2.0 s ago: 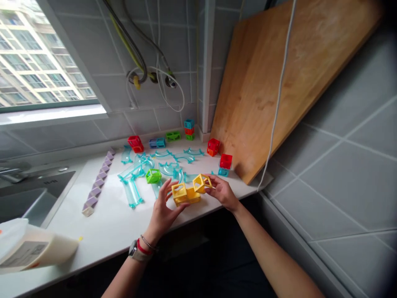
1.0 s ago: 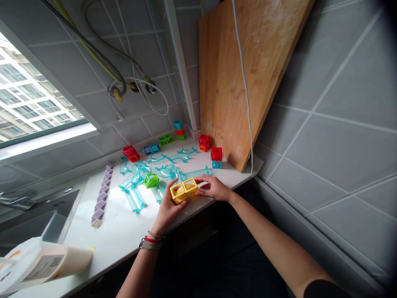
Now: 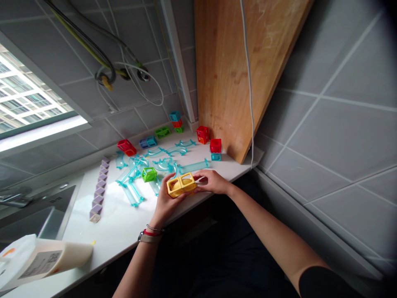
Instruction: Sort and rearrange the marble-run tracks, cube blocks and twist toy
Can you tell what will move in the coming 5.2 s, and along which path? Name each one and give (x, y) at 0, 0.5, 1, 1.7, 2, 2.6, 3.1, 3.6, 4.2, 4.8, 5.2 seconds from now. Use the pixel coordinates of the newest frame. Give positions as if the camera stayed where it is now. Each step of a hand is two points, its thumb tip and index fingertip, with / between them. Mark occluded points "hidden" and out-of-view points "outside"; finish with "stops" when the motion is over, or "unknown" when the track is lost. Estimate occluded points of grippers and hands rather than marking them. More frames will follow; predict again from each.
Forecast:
yellow cube block assembly: (182, 185) (182, 186) (181, 186) (181, 186) (181, 187) (166, 182) (193, 182) (190, 181) (191, 181) (196, 171) (181, 142)
long green double block: (163, 132) (163, 132) (163, 132) (163, 132) (163, 132) (163, 132) (163, 132) (163, 132) (161, 137) (165, 139) (167, 146)
left hand: (188, 193)/(175, 174) (188, 194)/(177, 176) (187, 193)/(177, 180) (187, 194)/(177, 181) (187, 194)/(177, 180) (148, 177)/(155, 173) (195, 185)/(190, 167) (165, 139)/(163, 131) (161, 138)/(160, 138) (163, 141)/(165, 139) (164, 148)/(168, 146)
right hand: (194, 194)/(189, 180) (195, 192)/(189, 181) (195, 193)/(189, 181) (195, 194)/(190, 181) (195, 195)/(189, 174) (194, 187)/(191, 177) (197, 191)/(191, 178) (197, 189)/(195, 180) (200, 193)/(197, 182) (201, 177)/(202, 164) (179, 146)/(186, 141)

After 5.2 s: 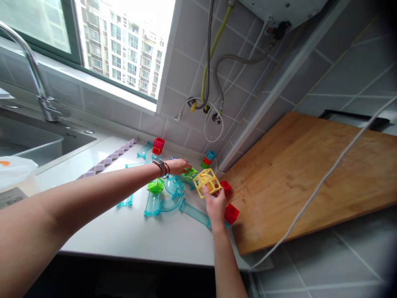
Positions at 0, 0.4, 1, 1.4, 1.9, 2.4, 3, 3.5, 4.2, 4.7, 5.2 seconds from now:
yellow cube block assembly: (207, 183) (200, 176) (201, 172) (202, 172) (207, 157) stops
long green double block: (191, 173) (187, 172) (188, 166) (190, 171) (184, 159) (190, 158) (192, 155) (195, 155) stops
left hand: (188, 173)/(191, 173) (187, 172)/(190, 172) (189, 174)/(193, 166) (191, 177)/(196, 170) (185, 162)/(187, 156) (191, 161)/(189, 154) (184, 158)/(177, 148) (185, 158)/(177, 151) (189, 159)/(184, 146) stops
right hand: (205, 186)/(212, 186) (199, 179)/(206, 180) (200, 174)/(207, 172) (201, 175)/(209, 172) (202, 179)/(213, 172) (195, 181)/(203, 172) (193, 182)/(199, 173) (191, 183)/(198, 173) (188, 184)/(195, 174) stops

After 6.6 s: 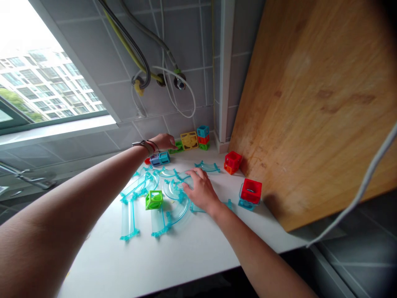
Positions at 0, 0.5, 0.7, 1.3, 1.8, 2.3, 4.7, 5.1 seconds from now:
blue and orange cube stack: (203, 136) (204, 134) (204, 134) (201, 139) (189, 164) (184, 166) (192, 162) (193, 162)
green cube block: (203, 146) (205, 146) (206, 146) (198, 154) (175, 181) (167, 180) hidden (170, 142)
right hand: (185, 183)/(184, 173) (184, 184)/(184, 173) (183, 185)/(182, 174) (194, 171)/(197, 162) (192, 169)/(201, 161) (192, 169)/(192, 165) stops

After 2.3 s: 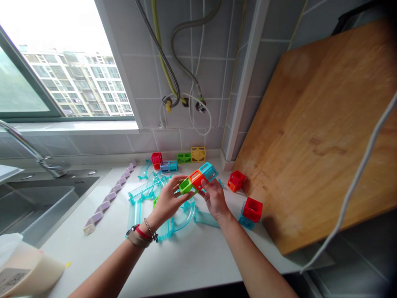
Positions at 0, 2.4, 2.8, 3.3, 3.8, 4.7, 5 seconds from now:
green cube block: (185, 186) hidden (181, 153) stops

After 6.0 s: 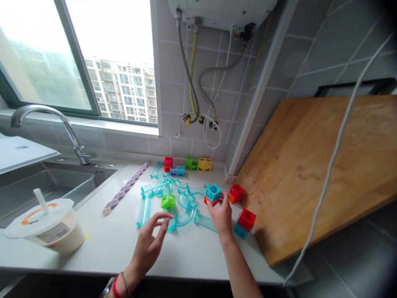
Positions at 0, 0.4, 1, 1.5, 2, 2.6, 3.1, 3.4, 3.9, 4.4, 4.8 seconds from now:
blue and orange cube stack: (213, 195) (215, 202) (217, 204) (207, 206) (205, 203) stops
green cube block: (168, 201) (168, 201) (165, 196) (184, 200) (177, 189) (175, 187) (197, 159) (195, 158) (195, 157) (192, 159) (192, 159)
left hand: (169, 218)/(172, 216) (164, 210)/(163, 196) (166, 201)/(168, 190) (182, 206)/(189, 182) (172, 207)/(171, 181) (172, 200)/(173, 185) (179, 222)/(184, 213) (177, 224)/(182, 217) stops
right hand: (210, 200)/(217, 193) (209, 208)/(218, 199) (208, 207)/(225, 193) (194, 209)/(195, 191) (180, 199)/(177, 185) (179, 193)/(179, 180) (201, 163)/(197, 156) (199, 160)/(195, 154) (198, 160)/(196, 153) (197, 166)/(195, 153) (197, 167)/(196, 155)

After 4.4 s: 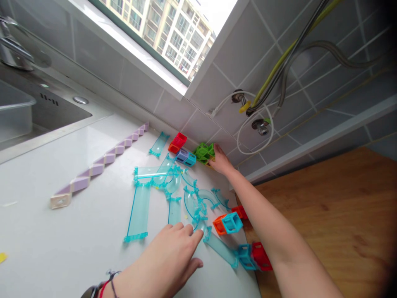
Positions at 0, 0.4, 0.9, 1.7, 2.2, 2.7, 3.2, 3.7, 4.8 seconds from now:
yellow cube block assembly: (210, 162) (209, 163) (209, 164) (210, 164) (222, 159) (213, 163) (213, 163) (213, 163) (221, 163)
left hand: (199, 264)/(201, 247) (199, 264)/(201, 246) (199, 266)/(200, 249) (198, 265)/(199, 248) (198, 266)/(199, 247) (198, 266)/(199, 249) (198, 267)/(197, 250) (198, 268)/(197, 251) (204, 234)/(205, 233)
right hand: (209, 160)/(213, 144) (209, 161)/(212, 146) (211, 159)/(211, 148) (211, 157)/(209, 149) (207, 161)/(210, 149) (211, 162)/(213, 149) (214, 160)/(212, 151) (214, 161)/(211, 150) (219, 263)/(212, 248)

